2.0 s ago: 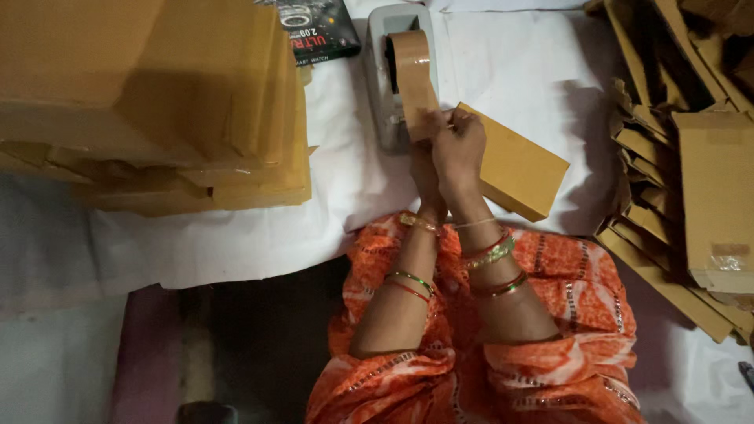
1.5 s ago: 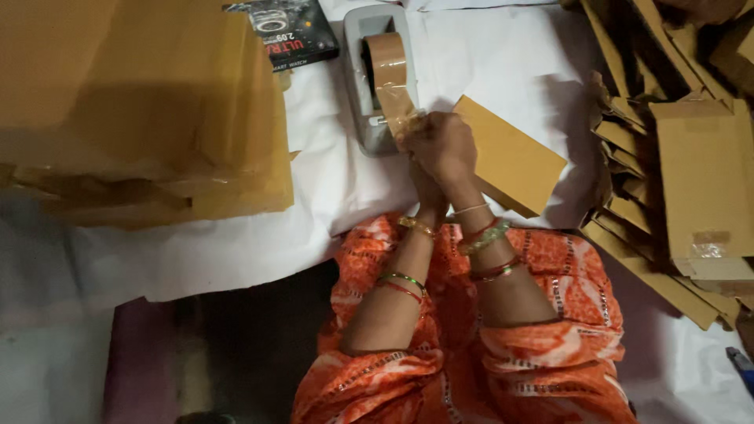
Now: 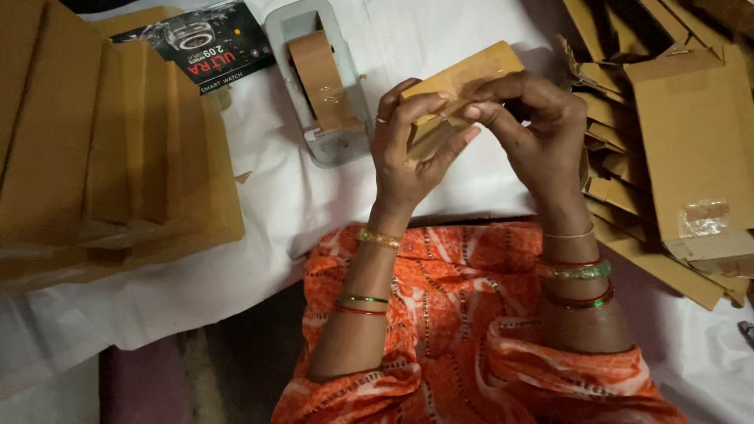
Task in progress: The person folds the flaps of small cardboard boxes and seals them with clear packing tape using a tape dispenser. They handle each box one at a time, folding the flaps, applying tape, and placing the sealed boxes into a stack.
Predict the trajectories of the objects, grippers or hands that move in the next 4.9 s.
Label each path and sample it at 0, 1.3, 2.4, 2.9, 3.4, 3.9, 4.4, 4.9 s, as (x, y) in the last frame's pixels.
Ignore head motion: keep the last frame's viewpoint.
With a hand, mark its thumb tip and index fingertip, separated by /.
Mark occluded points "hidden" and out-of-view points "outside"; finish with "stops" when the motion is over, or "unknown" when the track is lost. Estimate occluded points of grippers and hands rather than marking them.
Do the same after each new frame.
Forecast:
small closed brown cardboard box: (459, 100) (462, 110) (458, 102) (435, 82) (472, 102) (465, 108) (461, 99) (481, 97)
strip of brown packing tape: (448, 111) (462, 116) (466, 99) (437, 9) (478, 42) hidden hidden hidden
left hand: (475, 129)/(446, 100) (467, 131)/(449, 105) (453, 123)/(408, 83) (438, 113)/(385, 66) (400, 100)/(423, 61) (445, 115)/(427, 88) (436, 115)/(420, 85) (452, 123)/(432, 89)
right hand: (472, 104)/(476, 94) (475, 120)/(484, 98) (472, 124)/(509, 51) (479, 131)/(508, 64) (555, 138)/(508, 72) (497, 110)/(484, 88) (492, 131)/(513, 56) (534, 95)/(535, 71)

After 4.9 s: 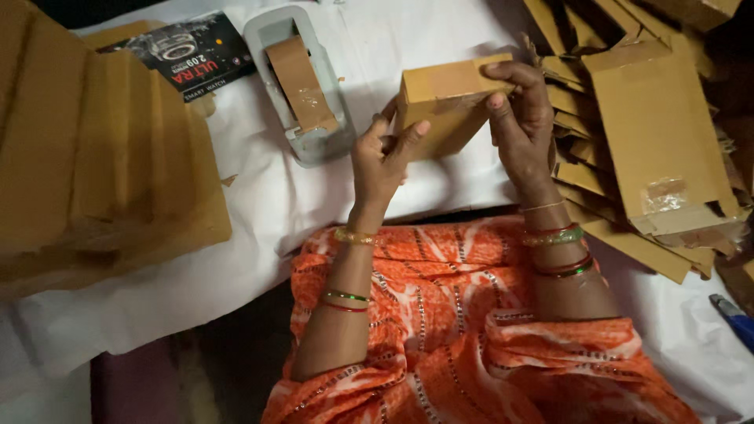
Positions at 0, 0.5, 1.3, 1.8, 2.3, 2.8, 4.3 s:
small closed brown cardboard box: (451, 104) (450, 127) (451, 135) (444, 131) (442, 112) (417, 100) (458, 117)
left hand: (423, 127)/(404, 98) (436, 146)/(400, 113) (439, 146)/(438, 129) (443, 141)/(427, 114) (425, 146)/(370, 99) (410, 123)/(362, 97) (441, 127)/(422, 104)
right hand: (494, 98)/(494, 76) (499, 124)/(493, 110) (480, 134)/(482, 126) (473, 119)/(473, 109) (449, 136)/(489, 78) (449, 107)/(463, 66) (470, 124)/(484, 81)

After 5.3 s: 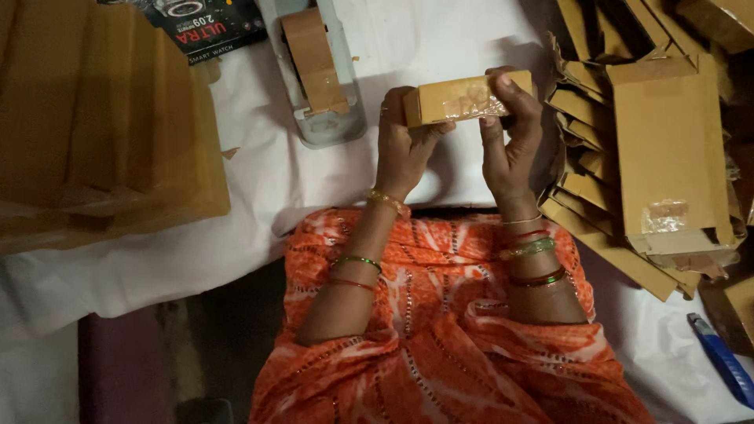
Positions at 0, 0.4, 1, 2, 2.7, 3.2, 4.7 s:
small closed brown cardboard box: (467, 99) (421, 85) (438, 83) hidden hidden hidden hidden
brown cardboard box with open flaps: (669, 155) (669, 155) (669, 155) (662, 157) (480, 129) (446, 130) (443, 123)
strip of brown packing tape: (471, 101) (420, 34) (438, 25) hidden hidden hidden hidden
left hand: (456, 121)/(425, 98) (388, 91)/(386, 88) (422, 97)/(415, 104) (428, 105)/(430, 108) (433, 101)/(441, 82) (413, 108)/(410, 71) (414, 96)/(391, 66)
right hand: (482, 111)/(502, 79) (432, 149)/(448, 123) (447, 146)/(456, 131) (716, 40)/(697, 42) (520, 98)/(498, 81) (481, 99)/(489, 80) (491, 84)/(468, 68)

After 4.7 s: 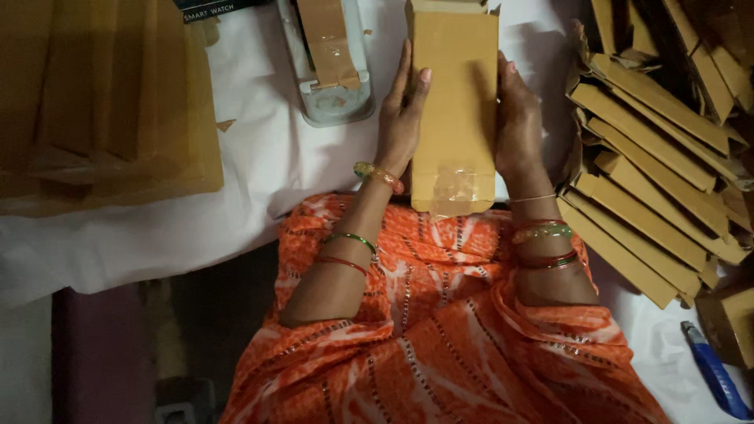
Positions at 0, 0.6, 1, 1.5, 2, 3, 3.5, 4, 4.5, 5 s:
brown cardboard box with open flaps: (454, 108) (461, 110) (453, 125) (451, 132) (456, 157) (459, 158) (459, 165) (457, 165) (450, 162) (442, 175)
left hand: (429, 76)/(406, 41) (451, 79)/(418, 21) (407, 59)/(401, 19) (433, 67)/(403, 23) (448, 90)/(418, 48) (441, 90)/(420, 51) (436, 92)/(420, 54) (436, 84)/(428, 49) (404, 73)/(421, 55) (392, 72)/(401, 78)
right hand: (513, 67)/(488, 49) (517, 80)/(535, 9) (505, 76)/(515, 22) (489, 64)/(520, 20) (502, 63)/(527, 54) (517, 76)/(541, 40) (493, 90)/(511, 25) (514, 68)/(527, 34) (518, 62)/(502, 102) (484, 88)/(468, 51)

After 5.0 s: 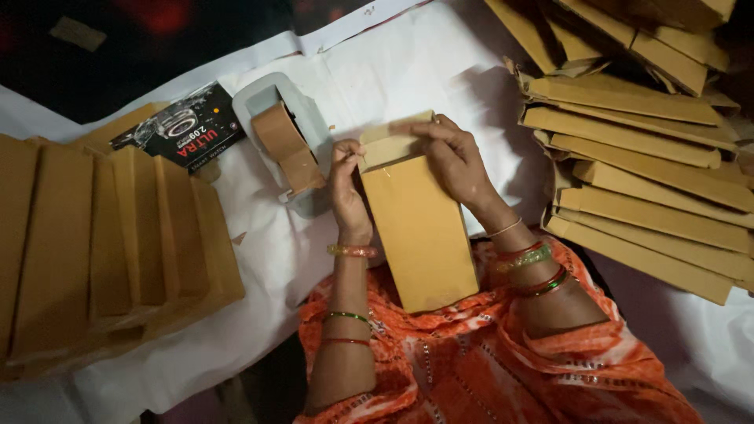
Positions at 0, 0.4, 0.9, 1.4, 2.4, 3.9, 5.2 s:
brown cardboard box with open flaps: (419, 224) (429, 217) (425, 208) (425, 207) (425, 211) (429, 217) (421, 222)
left hand: (349, 156)/(361, 156) (363, 156)/(376, 132) (377, 151)/(382, 143) (378, 153)/(346, 131) (409, 165)/(365, 120) (424, 170)/(400, 155) (412, 168)/(395, 167)
right hand: (431, 141)/(404, 119) (436, 127)/(442, 97) (447, 108)/(438, 107) (435, 115)/(426, 115) (425, 123)/(435, 120) (418, 140)/(412, 135) (418, 151)/(420, 159)

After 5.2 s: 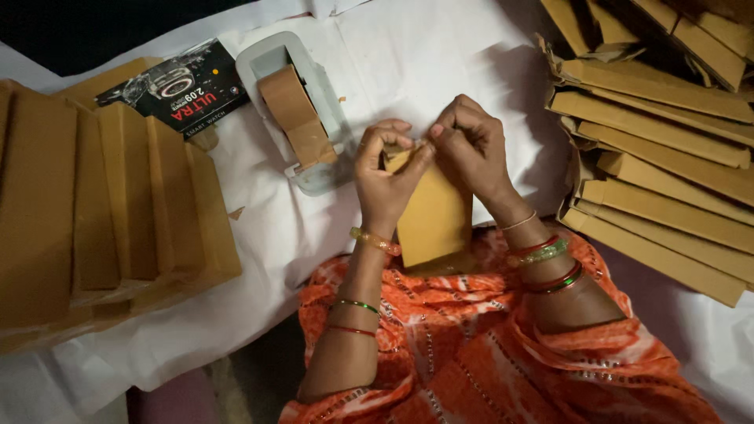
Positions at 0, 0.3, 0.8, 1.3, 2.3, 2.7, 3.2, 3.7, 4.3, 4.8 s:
brown cardboard box with open flaps: (432, 206) (423, 184) (427, 190) (435, 172) (457, 122) (424, 123) (476, 118) (463, 102) (441, 112) (445, 129)
left hand: (428, 147)/(410, 146) (392, 125)/(382, 119) (400, 133)/(385, 119) (471, 151)/(346, 113) (507, 141)/(444, 85) (468, 114)/(357, 67) (434, 103)/(446, 95) (408, 81)/(408, 64) (419, 95)/(408, 89) (413, 136)/(360, 81)
right hand: (436, 129)/(437, 138) (424, 163)/(426, 82) (419, 177)/(428, 101) (431, 163)/(461, 88) (463, 141)/(502, 103) (469, 172)/(484, 61) (518, 125)/(509, 66) (478, 108)/(491, 84) (478, 96)/(480, 66) (528, 95)/(518, 86)

